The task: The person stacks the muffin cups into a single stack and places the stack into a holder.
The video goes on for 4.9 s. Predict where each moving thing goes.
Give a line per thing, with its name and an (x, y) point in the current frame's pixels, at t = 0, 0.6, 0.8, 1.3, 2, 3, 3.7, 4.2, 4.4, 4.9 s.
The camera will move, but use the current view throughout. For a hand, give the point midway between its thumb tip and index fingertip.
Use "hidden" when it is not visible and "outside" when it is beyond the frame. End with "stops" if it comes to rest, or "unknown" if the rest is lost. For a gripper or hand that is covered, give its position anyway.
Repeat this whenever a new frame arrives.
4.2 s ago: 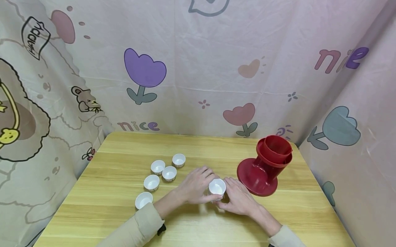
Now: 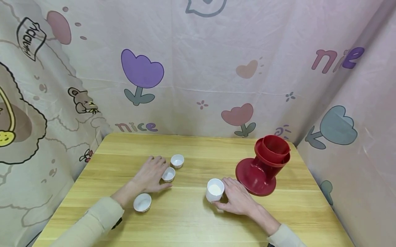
white muffin cup: (169, 175) (169, 175) (169, 175) (170, 177) (176, 182) (188, 185) (193, 182) (203, 182) (206, 181) (211, 183)
left hand: (165, 177) (165, 177) (165, 177) (166, 178) (173, 183) (186, 188) (191, 185) (201, 183) (205, 183) (209, 185)

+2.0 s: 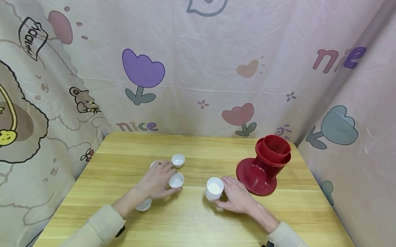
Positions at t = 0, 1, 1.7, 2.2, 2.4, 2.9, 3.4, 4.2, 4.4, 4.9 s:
white muffin cup: (176, 181) (189, 184) (194, 182) (204, 181) (207, 181) (211, 182) (212, 184) stops
left hand: (173, 183) (186, 188) (192, 184) (202, 183) (205, 183) (210, 185) stops

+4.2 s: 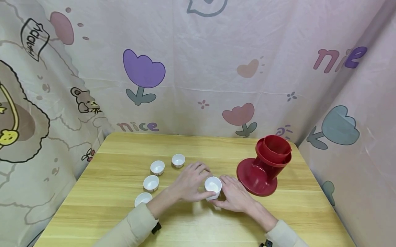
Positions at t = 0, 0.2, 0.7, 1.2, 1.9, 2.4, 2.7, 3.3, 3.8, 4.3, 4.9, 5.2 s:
left hand: (211, 187) (210, 187) (210, 188) (210, 188) (210, 188) (200, 176) (192, 169) (187, 163) (182, 159) (177, 161) stops

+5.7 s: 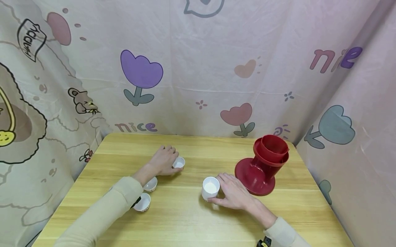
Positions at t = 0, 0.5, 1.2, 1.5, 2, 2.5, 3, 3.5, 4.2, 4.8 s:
white muffin cup: (179, 163) (183, 167) (191, 174) (193, 175) (196, 176) (200, 178) (206, 180) (209, 182) (211, 185) (211, 185)
left hand: (175, 164) (179, 168) (189, 176) (191, 178) (193, 178) (197, 180) (203, 182) (206, 185) (207, 187) (208, 188)

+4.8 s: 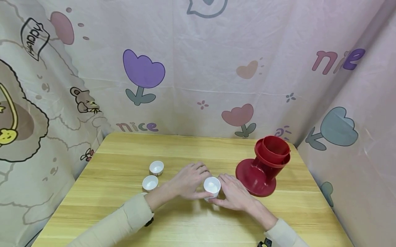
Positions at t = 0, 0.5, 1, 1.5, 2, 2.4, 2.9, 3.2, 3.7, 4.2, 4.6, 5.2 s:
white muffin cup: (157, 168) (157, 168) (157, 168) (157, 168) (157, 168) (157, 168) (158, 167) (158, 167) (157, 167) (158, 167) (161, 167) (168, 170)
left hand: (209, 188) (208, 189) (207, 188) (195, 180) (177, 173) (163, 168) (155, 168) (154, 168) (153, 167) (154, 167) (157, 167) (163, 172)

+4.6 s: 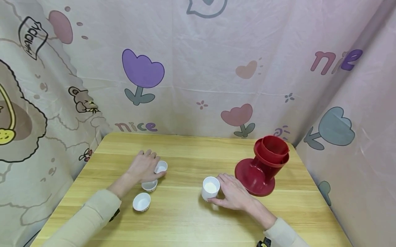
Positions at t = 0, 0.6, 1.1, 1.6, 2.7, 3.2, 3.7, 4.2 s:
white muffin cup: (161, 167) (168, 170) (174, 173) (180, 175) (193, 179) (197, 179) (203, 180) (208, 181)
left hand: (156, 167) (162, 172) (169, 175) (176, 178) (190, 180) (193, 181) (200, 181) (205, 183)

